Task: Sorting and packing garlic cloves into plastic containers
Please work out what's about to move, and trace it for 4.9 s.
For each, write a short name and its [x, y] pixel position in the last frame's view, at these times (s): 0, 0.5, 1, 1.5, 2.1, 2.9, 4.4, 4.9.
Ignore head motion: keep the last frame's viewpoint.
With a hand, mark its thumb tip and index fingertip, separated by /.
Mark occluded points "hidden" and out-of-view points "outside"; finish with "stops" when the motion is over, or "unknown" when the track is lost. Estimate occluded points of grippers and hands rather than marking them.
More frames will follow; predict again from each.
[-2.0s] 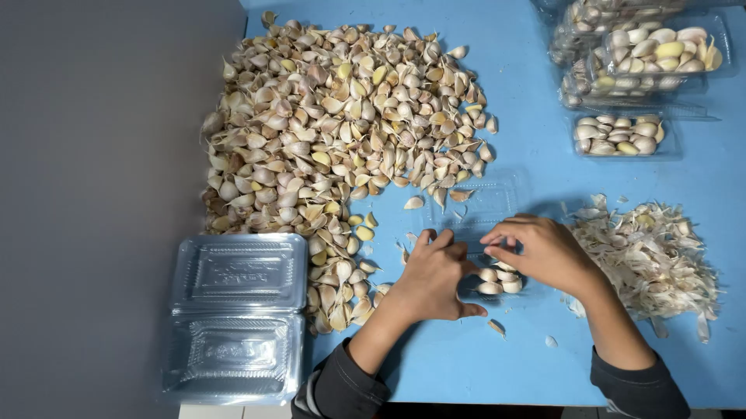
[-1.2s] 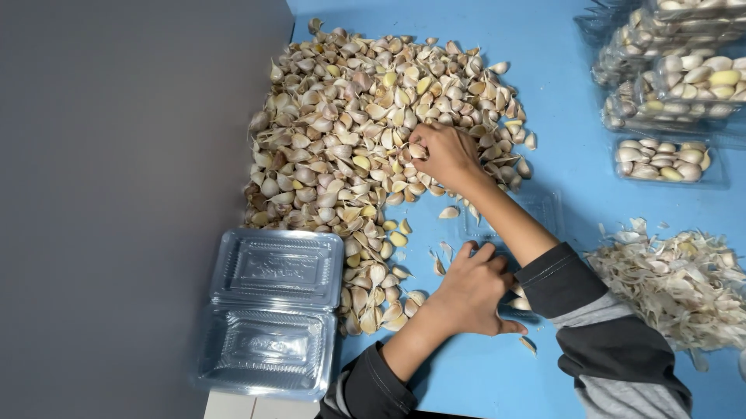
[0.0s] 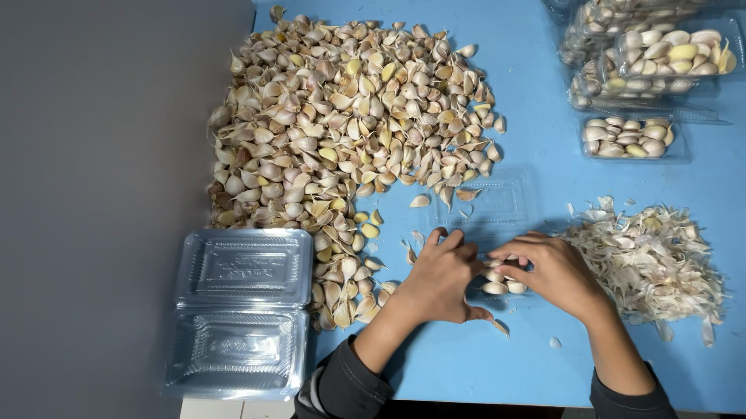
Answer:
plump white garlic clove: hidden hidden hidden hidden [363, 132] [502, 236] [491, 256] hidden
left hand: [486, 318]/[474, 277] [483, 311]/[480, 265] [489, 318]/[482, 263] [493, 325]/[482, 256] [489, 319]/[478, 262] [503, 314]/[468, 259] [488, 300]/[482, 255] [489, 304]/[483, 254]
right hand: [500, 274]/[497, 265] [501, 269]/[502, 269] [499, 259]/[498, 253] [366, 175]/[361, 166] [372, 147]/[367, 141] [508, 249]/[504, 227] [498, 259]/[500, 255] [469, 234]/[469, 232]

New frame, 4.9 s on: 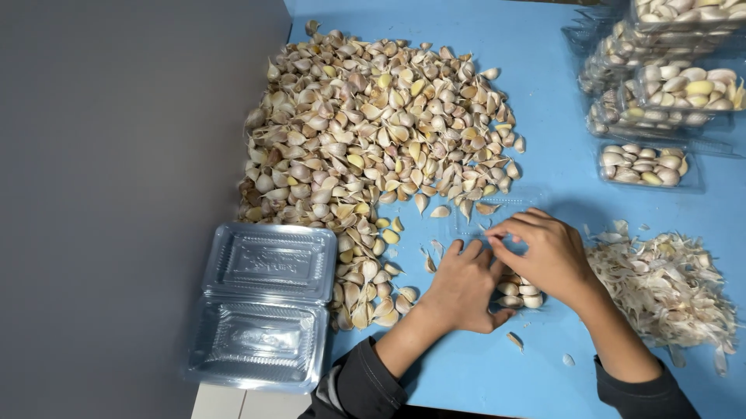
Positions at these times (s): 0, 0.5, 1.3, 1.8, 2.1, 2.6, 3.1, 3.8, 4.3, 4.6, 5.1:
long-tipped white garlic clove: hidden [407, 133] [452, 150] [515, 259] [492, 291] [485, 299] [496, 296] stops
slender pale garlic clove: hidden hidden hidden hidden hidden hidden hidden hidden hidden [383, 148] [433, 172]
left hand: [506, 312]/[502, 262] [516, 314]/[494, 273] [495, 300]/[496, 251] [476, 268]/[481, 253] [466, 251]/[475, 252] [470, 252]/[479, 253] [479, 265]/[482, 272] [481, 266]/[481, 266] [482, 266]/[483, 266] [481, 270]/[484, 267] [477, 264]/[482, 259]
right hand: [492, 241]/[492, 239] [408, 147]/[404, 126] [450, 166]/[447, 140] [522, 268]/[516, 247] [491, 305]/[493, 293] [494, 299]/[496, 299] [511, 269]/[514, 272] [396, 160]/[393, 160] [379, 156]/[384, 149] [379, 154]/[385, 151] [440, 177]/[442, 170]

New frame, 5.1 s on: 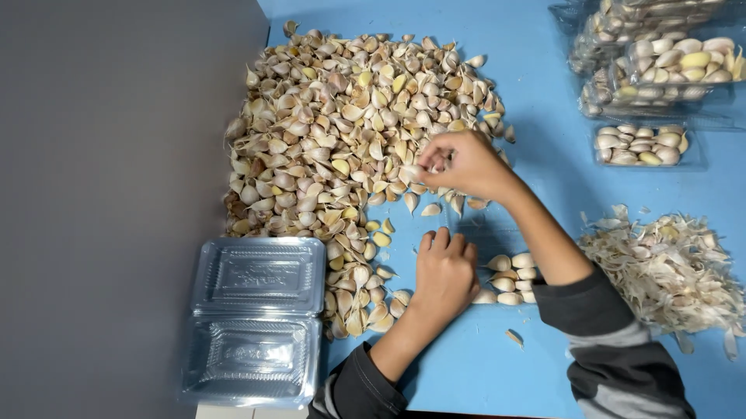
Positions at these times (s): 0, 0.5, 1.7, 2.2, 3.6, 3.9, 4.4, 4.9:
slender pale garlic clove: [411, 172] [478, 268] [481, 257] stops
left hand: [464, 264]/[468, 259] [441, 256]/[456, 252] [474, 275]/[463, 263] [459, 267]/[456, 265] [499, 272]/[487, 256] [491, 268]/[482, 255] [482, 270]/[482, 258] [475, 281]/[472, 270]
right hand: [418, 177]/[420, 170] [486, 275]/[489, 266] [485, 262]/[492, 259] [486, 261]/[494, 259] [569, 228]/[573, 229] [635, 241]/[647, 245] [575, 238]/[576, 229] [396, 187]/[398, 188]

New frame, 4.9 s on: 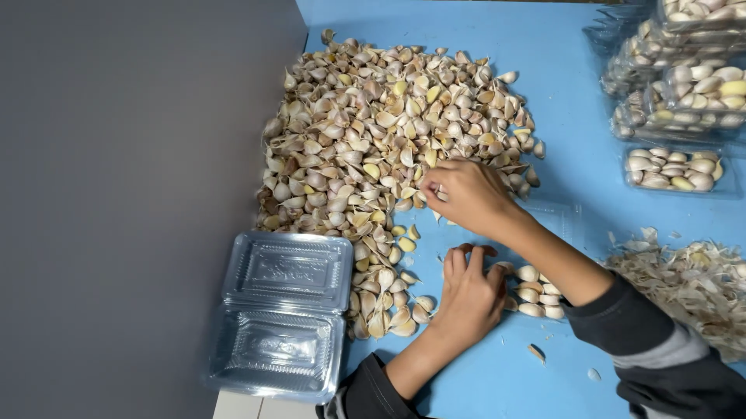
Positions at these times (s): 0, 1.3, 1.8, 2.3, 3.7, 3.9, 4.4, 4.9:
round white garlic clove: hidden [340, 135] [514, 248] [516, 280] [510, 285] [509, 284] [510, 287] hidden
left hand: [499, 289]/[496, 278] [502, 280]/[488, 267] [479, 273]/[488, 266] [508, 279]/[509, 272] [507, 324]/[501, 292] [506, 326]/[504, 285] [508, 328]/[502, 285] [517, 326]/[499, 284]
right hand: [427, 192]/[429, 193] [342, 148]/[349, 139] [527, 261]/[521, 248] [523, 292]/[520, 273] [521, 285]/[519, 288] [523, 285]/[521, 287] [521, 282]/[520, 284] [522, 275]/[520, 274]

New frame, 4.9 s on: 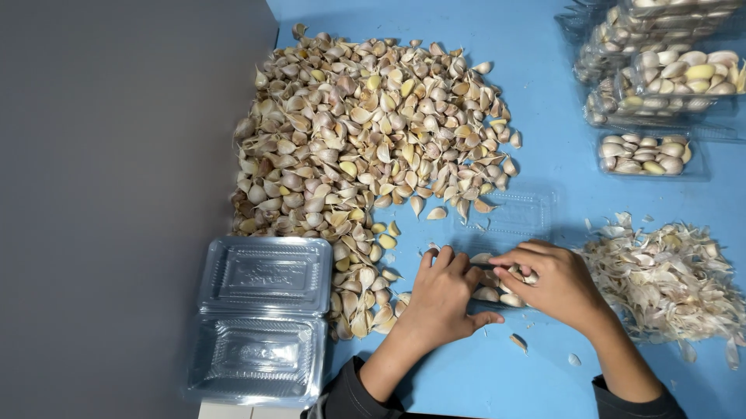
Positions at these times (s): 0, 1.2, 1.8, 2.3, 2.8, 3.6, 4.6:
pointed cream garlic clove: hidden [350, 154] [486, 262] [489, 266] stops
left hand: [496, 320]/[477, 279] [440, 275]/[447, 265] [464, 274]/[472, 278] [463, 276]/[471, 265] [470, 275]/[474, 265] [476, 273]/[477, 262] [471, 272]/[471, 261]
right hand: [499, 269]/[497, 269] [362, 168]/[354, 145] [495, 272]/[495, 258] [495, 272]/[493, 264] [490, 270]/[492, 266] [495, 269]/[497, 269] [435, 153]/[378, 139]

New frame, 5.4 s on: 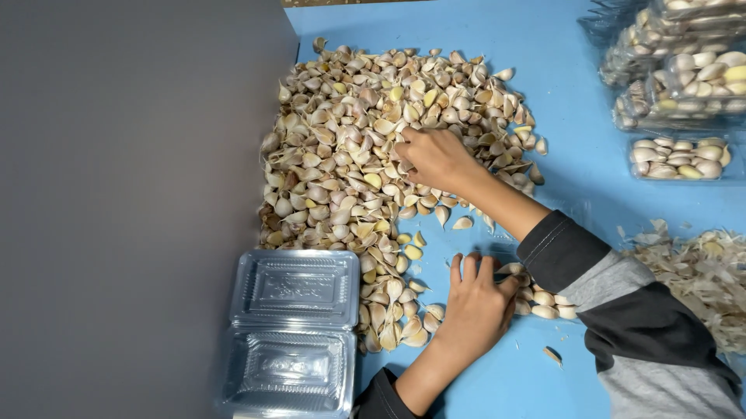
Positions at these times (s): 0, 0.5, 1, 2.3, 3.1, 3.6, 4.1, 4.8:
small ivory garlic clove: [399, 152] [490, 228] [536, 270] [497, 299] stops
left hand: [512, 294]/[513, 279] [513, 297]/[513, 287] [510, 296]/[512, 287] [479, 263]/[487, 259] [482, 266]/[490, 262] [483, 272]/[488, 268] [492, 281]/[493, 275] [482, 274]/[485, 271]
right hand: [413, 177]/[412, 163] [491, 239]/[497, 224] [524, 281]/[528, 250] [495, 304]/[498, 297] [506, 300]/[502, 302] [502, 278]/[504, 276] [436, 174]/[433, 162] [426, 161]/[427, 157]

